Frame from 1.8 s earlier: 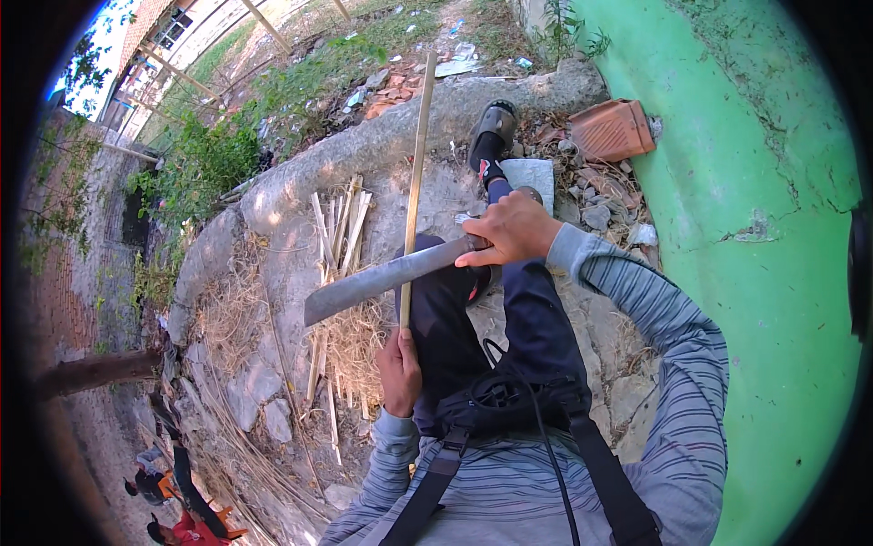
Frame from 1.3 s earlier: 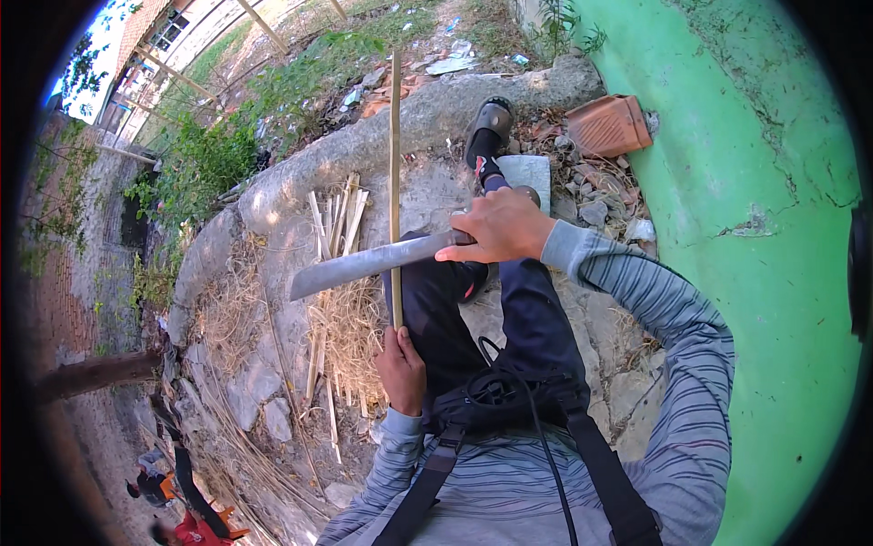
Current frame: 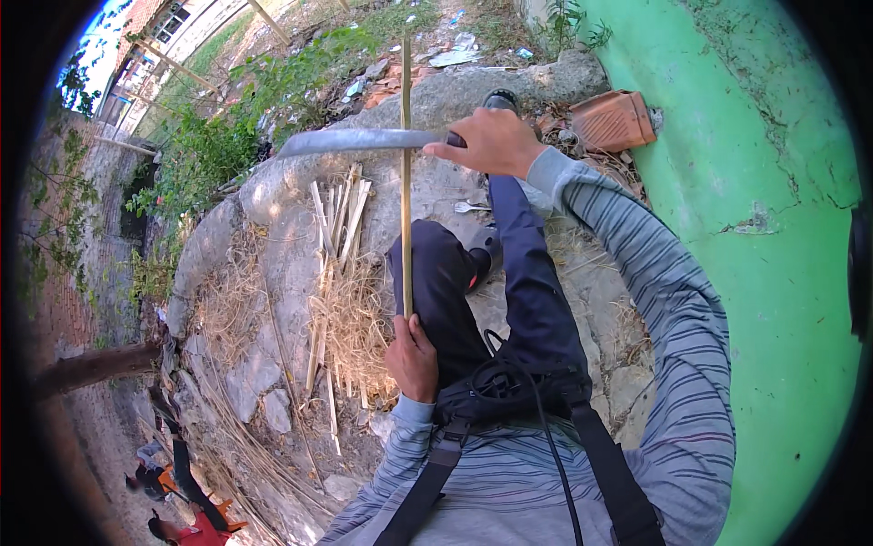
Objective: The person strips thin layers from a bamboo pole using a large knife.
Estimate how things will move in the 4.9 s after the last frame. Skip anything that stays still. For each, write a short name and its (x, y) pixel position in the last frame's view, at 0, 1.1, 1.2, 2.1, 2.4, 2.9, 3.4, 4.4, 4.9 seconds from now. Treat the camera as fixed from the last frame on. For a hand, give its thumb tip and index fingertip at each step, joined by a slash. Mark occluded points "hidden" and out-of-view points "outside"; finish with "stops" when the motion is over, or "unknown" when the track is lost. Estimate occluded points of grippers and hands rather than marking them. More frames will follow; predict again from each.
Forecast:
large knife with dark handle: (374, 139) (402, 81) (399, 79) (406, 177) (466, 39) (537, 90) (443, 235) (498, 147) (553, 94)
long thin bamboo strip: (406, 184) (425, 176) (425, 176) (454, 178) (465, 180) (497, 176) (520, 169) stops
left hand: (413, 317)/(411, 327) (420, 316)/(417, 324) (421, 316)/(418, 324) (437, 318)/(431, 326) (442, 317)/(434, 325) (446, 302)/(452, 324) (467, 288)/(466, 315) (479, 292)/(468, 312) (476, 291)/(468, 310)
right hand: (429, 163)/(468, 155) (455, 122)/(492, 123) (454, 124)/(492, 125) (480, 175)/(517, 160) (526, 69)/(558, 78) (565, 172)/(585, 178) (520, 277)/(540, 249) (542, 220)/(573, 218) (569, 154)/(588, 170)

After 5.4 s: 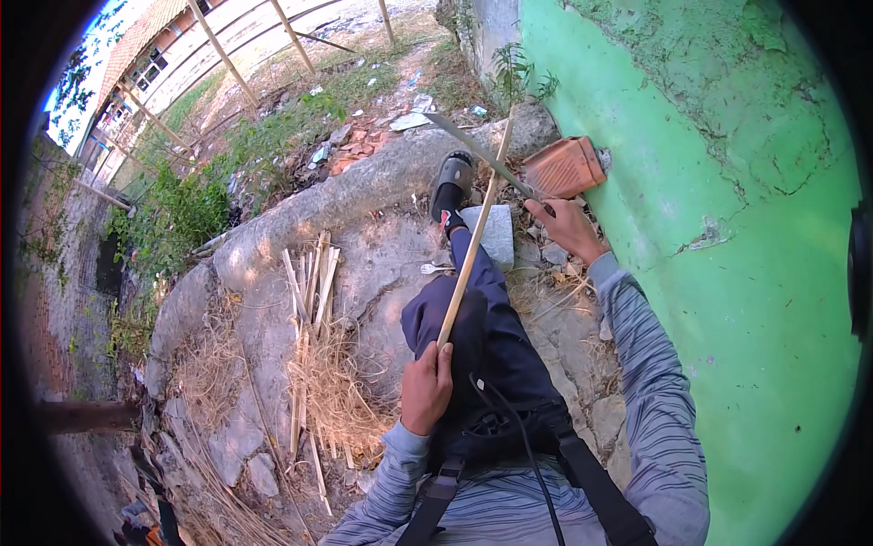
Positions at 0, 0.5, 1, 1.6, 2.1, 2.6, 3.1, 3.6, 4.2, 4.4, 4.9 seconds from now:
large knife with dark handle: (490, 160) (447, 204) (432, 276) (445, 257) (448, 229) (470, 182) (503, 139) (498, 132) (441, 297) (484, 183) (451, 246)
right hand: (526, 212)/(542, 218) (505, 238)/(529, 238) (497, 290)/(532, 276) (509, 280)/(543, 272) (506, 261)/(535, 257) (523, 222)/(547, 222) (538, 185)/(560, 190) (532, 176)/(557, 185) (510, 309)/(538, 290) (527, 234)/(549, 234) (512, 276)/(538, 271)

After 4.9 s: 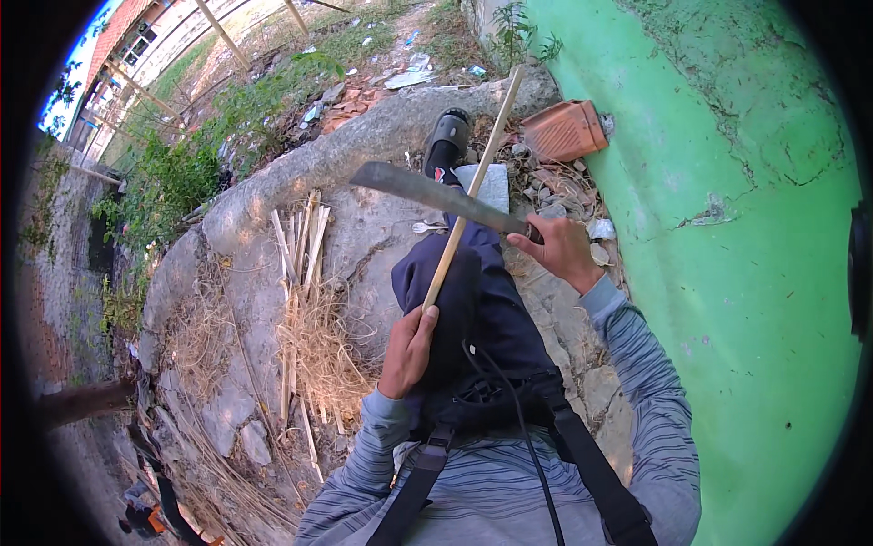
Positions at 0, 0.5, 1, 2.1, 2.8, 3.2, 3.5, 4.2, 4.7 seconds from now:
large knife with dark handle: (447, 201) (420, 246) (431, 220) (432, 138) (435, 164) (455, 132) (405, 231) (391, 236) (385, 254)
long thin bamboo strip: (473, 191) (453, 188) (445, 186) (426, 193) (446, 197) (450, 198) (438, 186) stops
left hand: (432, 308)/(432, 331) (417, 308)/(421, 333) (418, 306)/(421, 329) (421, 306)/(417, 333) (422, 313)/(414, 335) (420, 316)/(411, 327) stops
right hand: (512, 236)/(538, 232) (496, 265)/(524, 259) (504, 245)/(527, 246) (480, 192)/(501, 197) (488, 211)/(511, 215) (495, 184)/(516, 195) (478, 253)/(505, 246) (468, 259)/(498, 246) (462, 261)/(489, 244)

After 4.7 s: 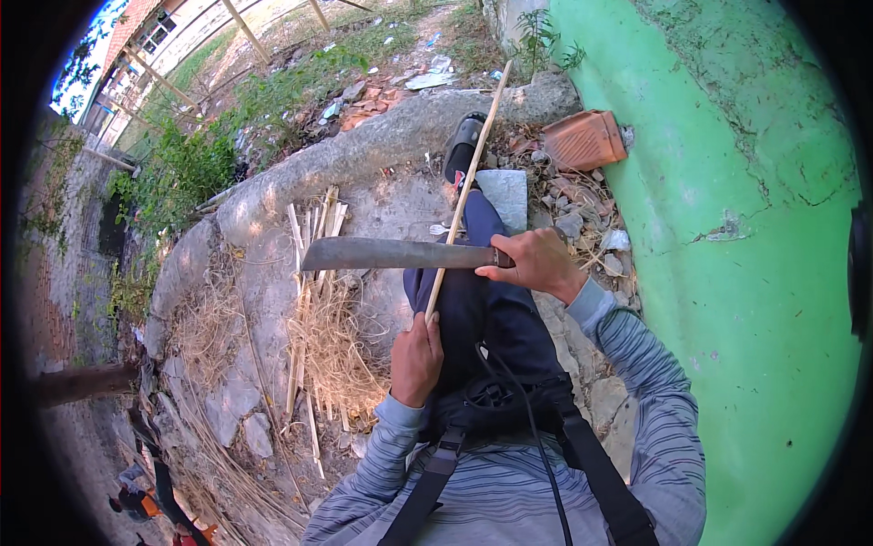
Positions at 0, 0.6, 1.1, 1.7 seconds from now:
large knife with dark handle: (408, 254) (421, 203) (429, 230) (440, 191)
right hand: (484, 265)/(511, 249) (495, 220)/(523, 208) (504, 247)/(526, 234) (513, 219)/(533, 209)

